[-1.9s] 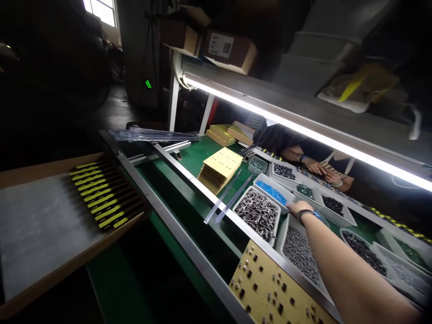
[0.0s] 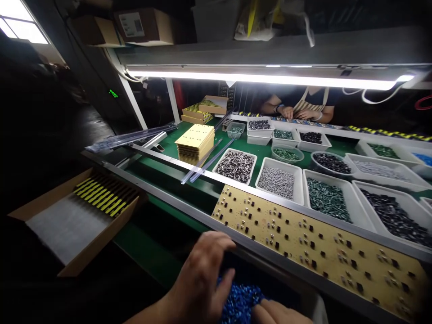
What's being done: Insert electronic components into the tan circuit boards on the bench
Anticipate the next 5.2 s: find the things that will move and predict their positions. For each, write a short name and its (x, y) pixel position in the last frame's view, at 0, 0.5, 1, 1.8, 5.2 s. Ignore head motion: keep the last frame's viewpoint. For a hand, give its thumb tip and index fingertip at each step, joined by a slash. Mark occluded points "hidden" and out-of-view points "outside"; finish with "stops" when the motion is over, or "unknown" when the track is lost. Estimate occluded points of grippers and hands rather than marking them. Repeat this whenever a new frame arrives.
white tray of blue components: (260, 293) (262, 271) stops
left hand: (232, 273)/(239, 253) (257, 323)/(262, 308) (261, 316)/(257, 313) unknown

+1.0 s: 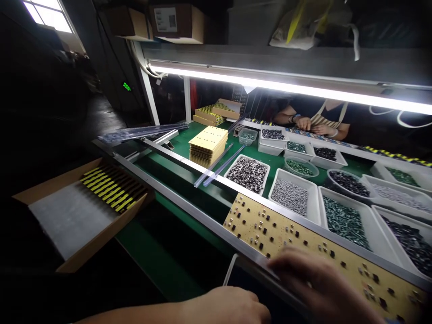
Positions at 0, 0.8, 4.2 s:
right hand: (273, 252)/(267, 259) (255, 197)/(255, 204) (253, 207)/(251, 213)

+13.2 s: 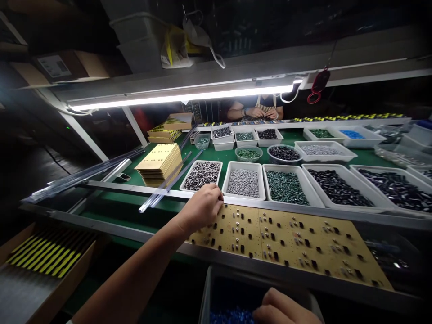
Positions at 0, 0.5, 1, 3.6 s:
left hand: (222, 201)/(223, 205) (240, 297)/(242, 290) outside outside

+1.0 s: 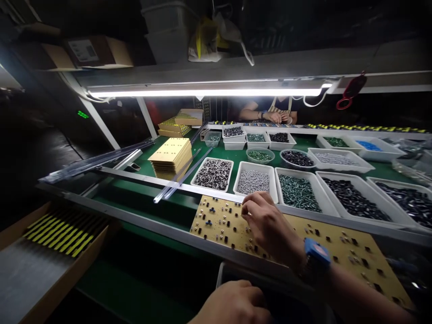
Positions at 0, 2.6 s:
right hand: (248, 211)/(243, 219) (252, 230)/(250, 238)

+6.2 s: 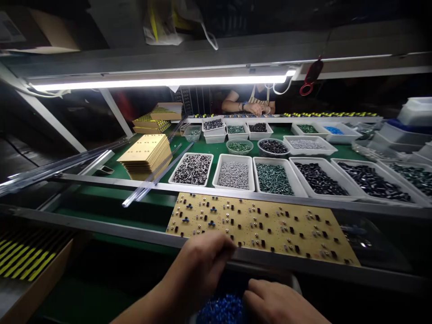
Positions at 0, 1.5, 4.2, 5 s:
left hand: (229, 247)/(236, 252) (231, 309)/(232, 305) (236, 288)/(237, 296) (228, 264)/(235, 268)
right hand: (255, 306)/(253, 315) (259, 280)/(262, 287) (264, 255)/(260, 259) (251, 229)/(247, 234)

